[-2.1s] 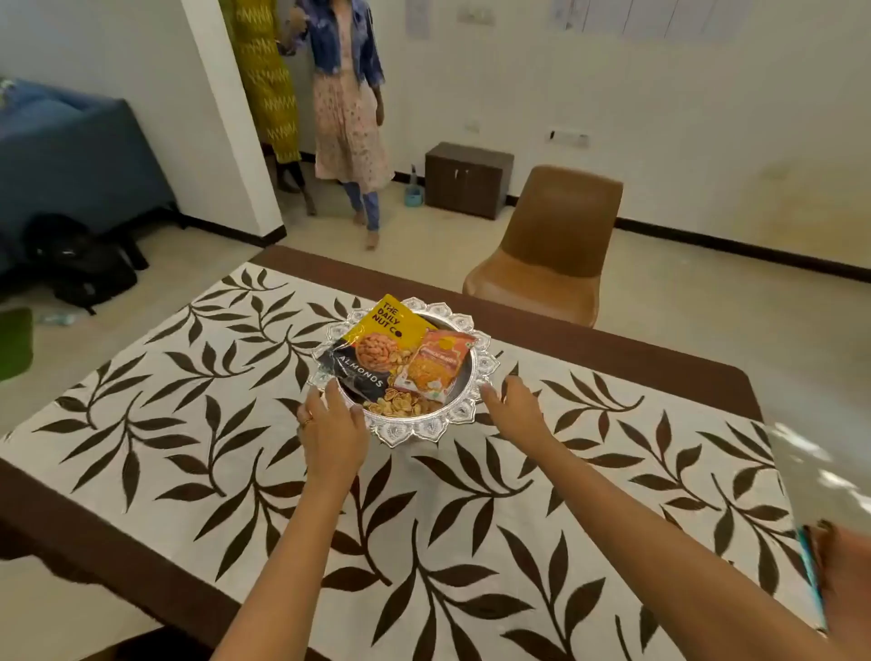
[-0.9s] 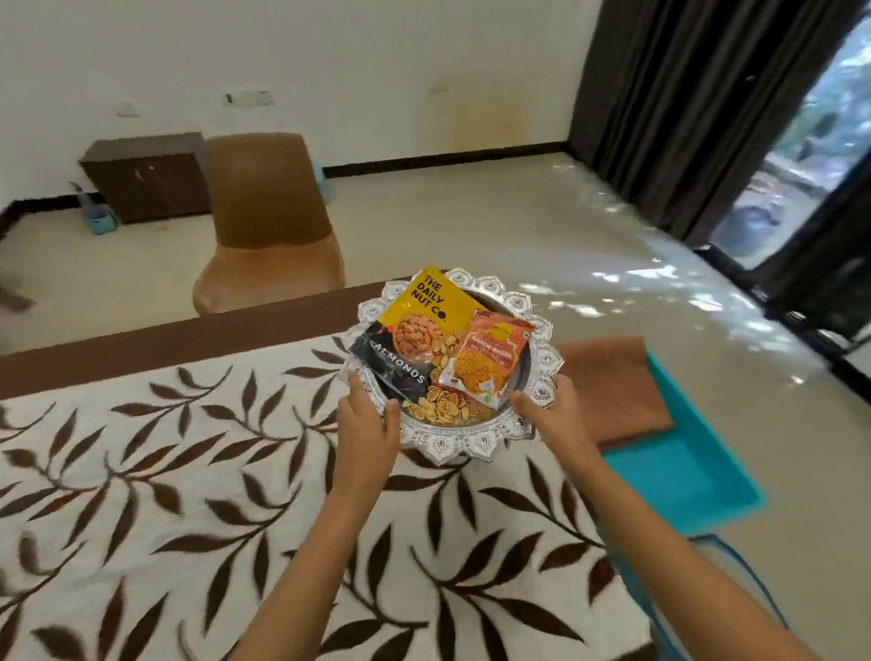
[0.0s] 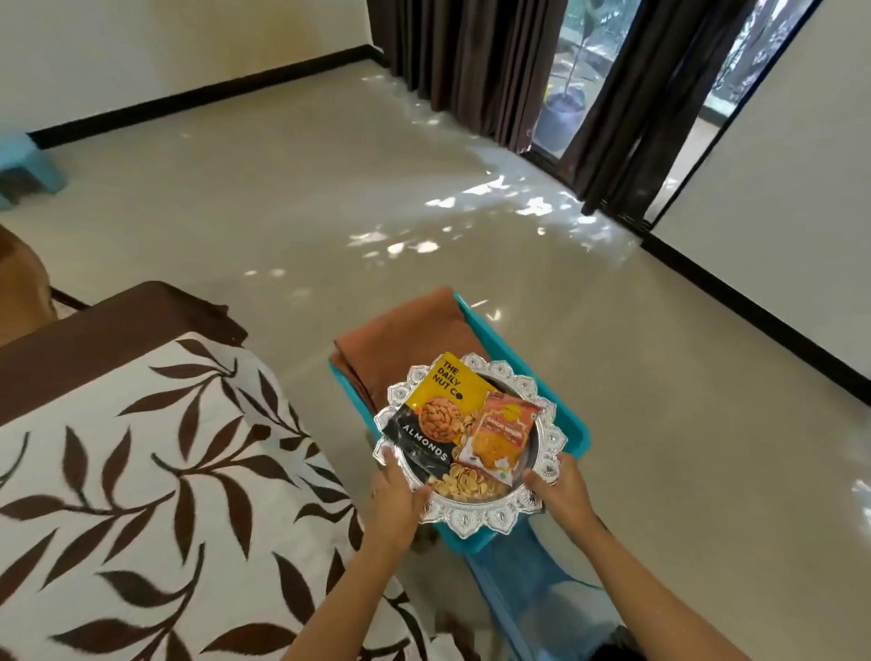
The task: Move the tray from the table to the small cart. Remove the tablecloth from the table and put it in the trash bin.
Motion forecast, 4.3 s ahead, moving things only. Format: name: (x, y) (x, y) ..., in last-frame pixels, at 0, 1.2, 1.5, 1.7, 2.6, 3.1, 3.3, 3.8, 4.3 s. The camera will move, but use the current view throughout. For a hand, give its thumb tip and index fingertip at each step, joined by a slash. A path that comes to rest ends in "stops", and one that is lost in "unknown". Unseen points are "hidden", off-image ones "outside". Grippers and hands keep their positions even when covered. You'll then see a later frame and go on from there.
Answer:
ornate silver tray with snack packets: (470, 444) (468, 418) stops
brown and white leaf-patterned tablecloth: (150, 504) (150, 504) outside outside outside outside outside outside outside
left hand: (431, 480)/(385, 446) outside outside outside outside outside outside outside outside
right hand: (517, 468)/(534, 449) outside outside outside outside outside outside outside outside

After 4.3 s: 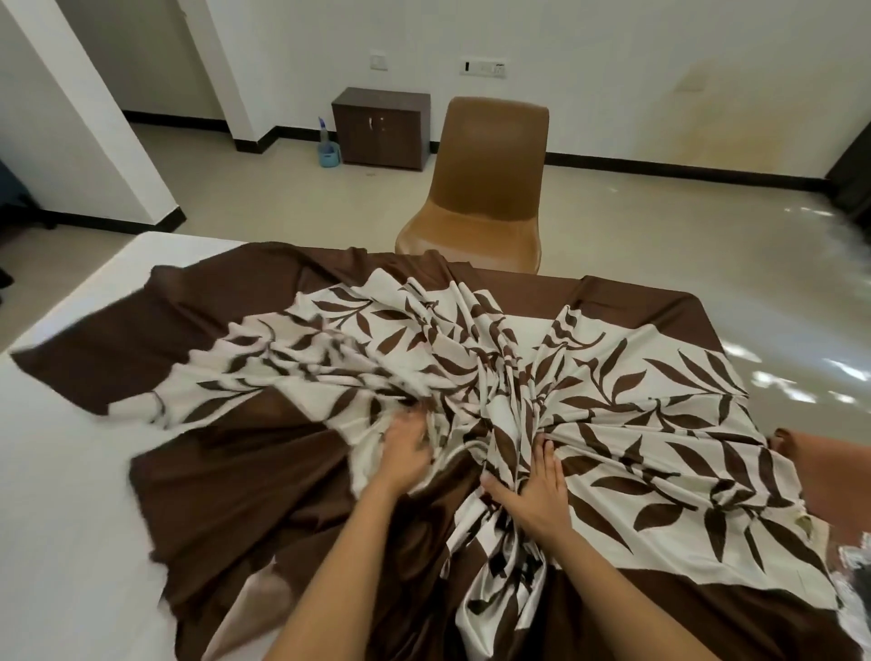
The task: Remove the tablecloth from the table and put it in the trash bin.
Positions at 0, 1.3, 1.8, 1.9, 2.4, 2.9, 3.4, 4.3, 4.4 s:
brown and white leaf-patterned tablecloth: (476, 443) (470, 447) (497, 453) (494, 455) (494, 440) (504, 446) (478, 463) (481, 468) (486, 466)
left hand: (428, 438)/(434, 412) (441, 462)/(366, 423) (449, 494)/(477, 446) (442, 498)/(457, 442) (438, 493)/(465, 452) (438, 508)/(454, 436) (481, 574)/(525, 536) (444, 551)/(467, 497) (442, 541)/(480, 500)
right hand: (478, 473)/(537, 431) (560, 476)/(569, 429) (557, 415)/(536, 383) (549, 460)/(562, 406) (591, 478)/(581, 439) (577, 459)/(647, 501) (461, 476)/(515, 428) (507, 500)/(527, 451) (514, 499)/(538, 446)

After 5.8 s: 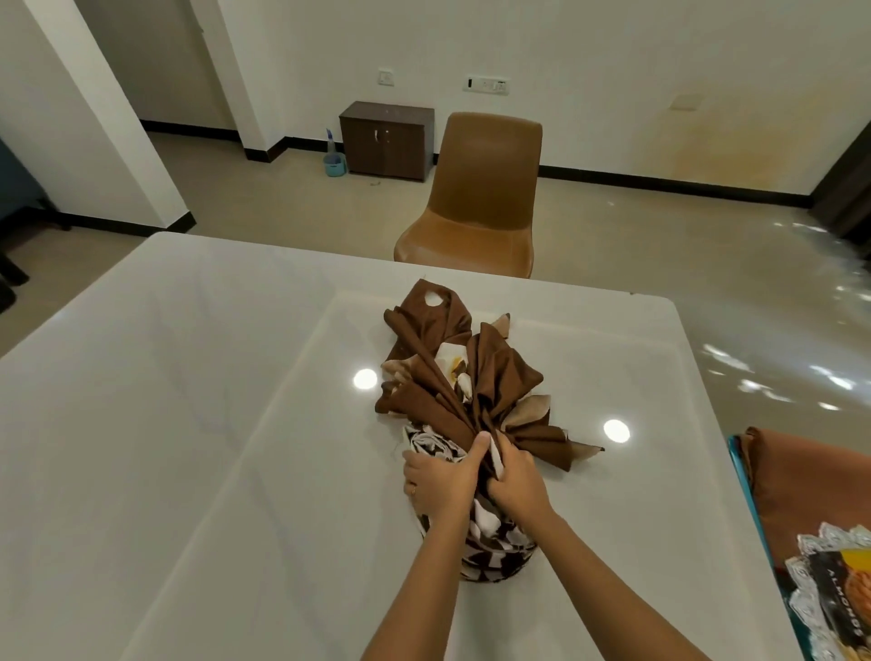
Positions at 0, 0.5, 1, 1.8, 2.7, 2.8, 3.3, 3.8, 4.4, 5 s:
brown and white leaf-patterned tablecloth: (470, 436) (488, 444) (498, 484) (412, 455) (415, 470) (421, 471) (482, 453) (581, 523) outside outside
left hand: (485, 431)/(407, 455) (496, 460)/(458, 430) (495, 480)/(498, 466) (363, 424)/(341, 371) (378, 422)/(367, 390) (369, 426)/(351, 418) (483, 449)/(469, 451) (628, 574)/(613, 548) outside outside
right hand: (486, 477)/(486, 436) (503, 451)/(521, 462) (514, 440)/(550, 402) (538, 463)/(521, 422) (477, 456)/(508, 420) (481, 451)/(514, 420) (489, 461)/(517, 425) (658, 593)/(694, 537) outside outside

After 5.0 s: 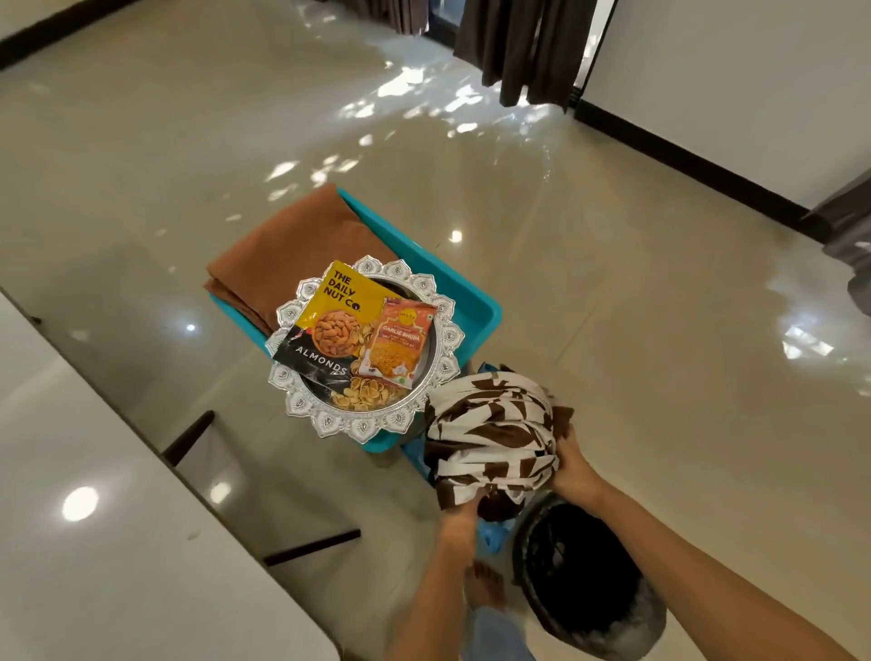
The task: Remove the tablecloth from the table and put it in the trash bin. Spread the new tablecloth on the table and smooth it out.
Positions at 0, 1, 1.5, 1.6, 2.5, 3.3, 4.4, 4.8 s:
ornate silver tray with snack packets: (365, 348) (365, 348) (382, 352) (385, 356) (341, 336) stops
brown and white leaf-patterned tablecloth: (493, 439) (482, 468) (482, 468) (482, 468) hidden hidden hidden hidden
plain orange-brown tablecloth: (290, 256) (290, 256) (290, 256) (290, 256) (307, 266) outside outside outside
left hand: (486, 491)/(478, 491) (379, 487)/(376, 463) (231, 391)/(230, 372) (229, 359)/(223, 343) (240, 266)/(227, 268) outside outside outside
right hand: (523, 474)/(538, 414) (421, 462)/(414, 433) (268, 368)/(268, 352) (270, 325)/(270, 313) (300, 216)/(336, 208) outside outside outside

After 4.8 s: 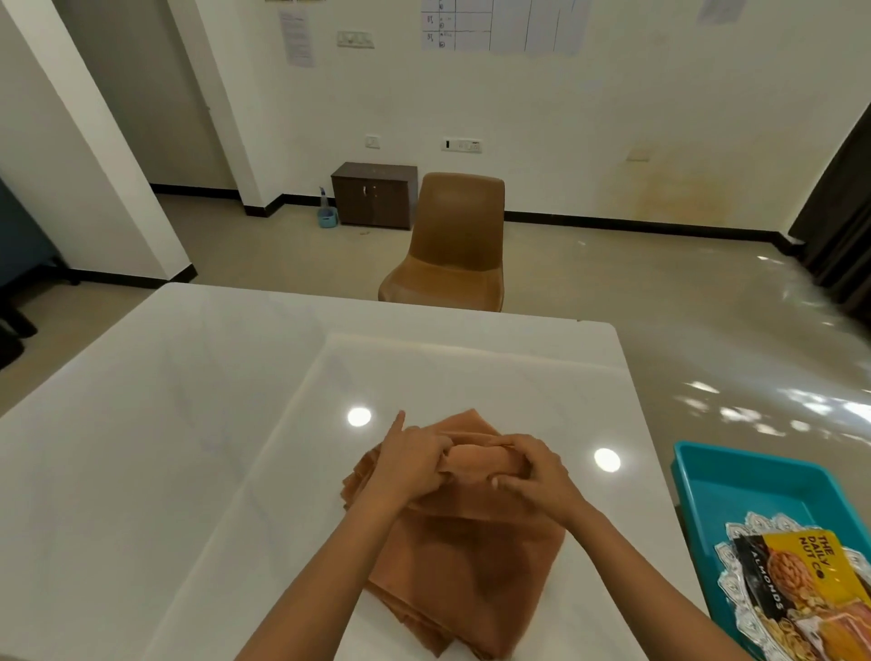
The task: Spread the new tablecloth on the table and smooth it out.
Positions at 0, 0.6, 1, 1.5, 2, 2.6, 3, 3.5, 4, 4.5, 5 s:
plain orange-brown tablecloth: (460, 538) (445, 513) (400, 488) (383, 476) (420, 504) (414, 485) (413, 508) (432, 503) (426, 502) (433, 442) (471, 493)
left hand: (450, 461)/(452, 454) (433, 420)/(442, 404) (362, 410)/(379, 399) (259, 439)/(266, 423) (327, 447)/(311, 410) (386, 513)/(343, 451) (430, 610)/(366, 526) (436, 596)/(393, 506) (450, 614)/(462, 594) (358, 554)/(358, 545) (268, 554)/(244, 543)
right hand: (494, 480)/(491, 443) (535, 480)/(520, 429) (501, 490)/(483, 444) (494, 435)/(478, 444) (492, 419)/(486, 401) (468, 457)/(485, 415) (452, 519)/(494, 466) (460, 503)/(493, 495) (399, 428)/(413, 395) (509, 352)/(516, 326) (577, 500)/(609, 497)

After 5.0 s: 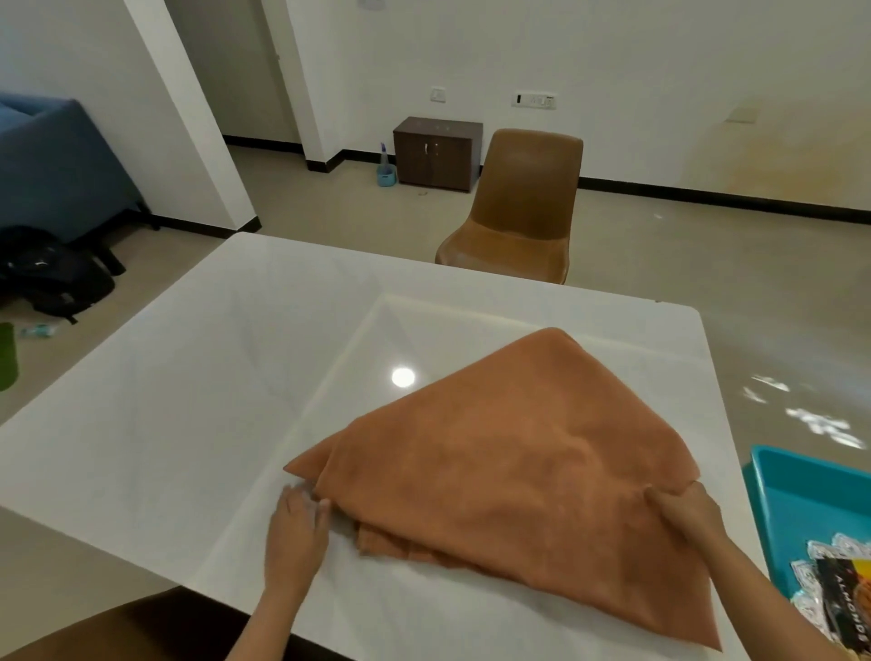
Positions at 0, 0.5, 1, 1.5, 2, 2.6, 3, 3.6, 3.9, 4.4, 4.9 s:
plain orange-brown tablecloth: (524, 470) (546, 470) (522, 465) (477, 451) (509, 409) (462, 447) (445, 448) (420, 450) (413, 449) (429, 443) (470, 462)
left hand: (327, 501)/(304, 488) (396, 444)/(376, 447) (367, 363)/(368, 379) (303, 352)/(304, 372) (248, 317)/(249, 324) (184, 450)/(172, 477) unknown
right hand: (642, 495)/(678, 496) (478, 540)/(501, 467) (590, 505)/(587, 475) (665, 510)/(673, 501) (729, 307)/(724, 292) (692, 487)/(679, 481) unknown

